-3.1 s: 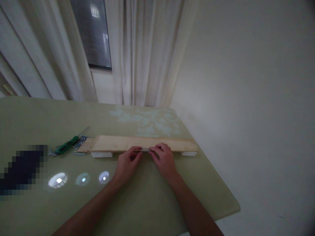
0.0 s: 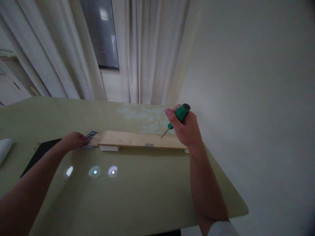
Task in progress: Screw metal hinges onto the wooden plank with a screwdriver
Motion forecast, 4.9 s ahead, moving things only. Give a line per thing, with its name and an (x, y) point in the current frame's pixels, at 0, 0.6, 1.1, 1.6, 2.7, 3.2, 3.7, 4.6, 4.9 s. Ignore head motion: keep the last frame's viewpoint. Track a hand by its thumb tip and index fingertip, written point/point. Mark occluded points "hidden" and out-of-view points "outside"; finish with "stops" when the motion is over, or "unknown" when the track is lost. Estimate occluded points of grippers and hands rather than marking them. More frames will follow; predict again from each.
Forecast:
green-handled screwdriver: (176, 120) (181, 121) (179, 120) (178, 119) (154, 123) (154, 124) (150, 120) stops
right hand: (165, 109)/(171, 120) (171, 108)/(176, 120) (171, 107)/(176, 120) (170, 109)/(176, 121) (146, 119)/(157, 120) (147, 121)/(155, 118) (148, 124)/(151, 110) (149, 119)/(146, 110) (148, 118)/(146, 108)

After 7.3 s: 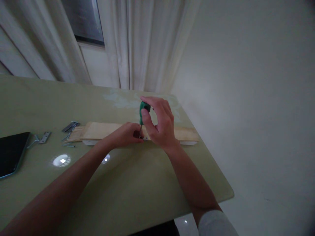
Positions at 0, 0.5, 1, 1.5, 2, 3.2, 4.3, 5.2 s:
green-handled screwdriver: (143, 115) (140, 117) (144, 121) (145, 117) (147, 116) (142, 122) stops
right hand: (144, 110)/(139, 101) (141, 111)/(132, 100) (143, 113)/(133, 100) (136, 114)/(146, 108) (146, 120)/(146, 107) (135, 116)/(141, 110) (138, 118)/(143, 107) (137, 118)/(143, 108)

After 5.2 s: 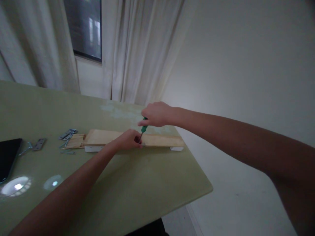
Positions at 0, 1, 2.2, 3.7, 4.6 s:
right hand: (141, 125)/(144, 118) (141, 126)/(146, 121) (142, 124)/(145, 120) (141, 130)/(140, 125) (143, 129)/(143, 123)

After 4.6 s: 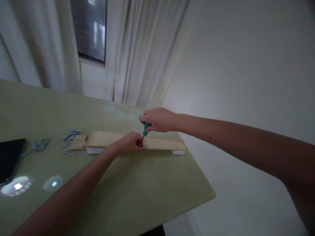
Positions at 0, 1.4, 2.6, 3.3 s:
right hand: (145, 132)/(145, 126) (144, 134)/(145, 126) (139, 128)/(145, 124) (138, 128)/(143, 125)

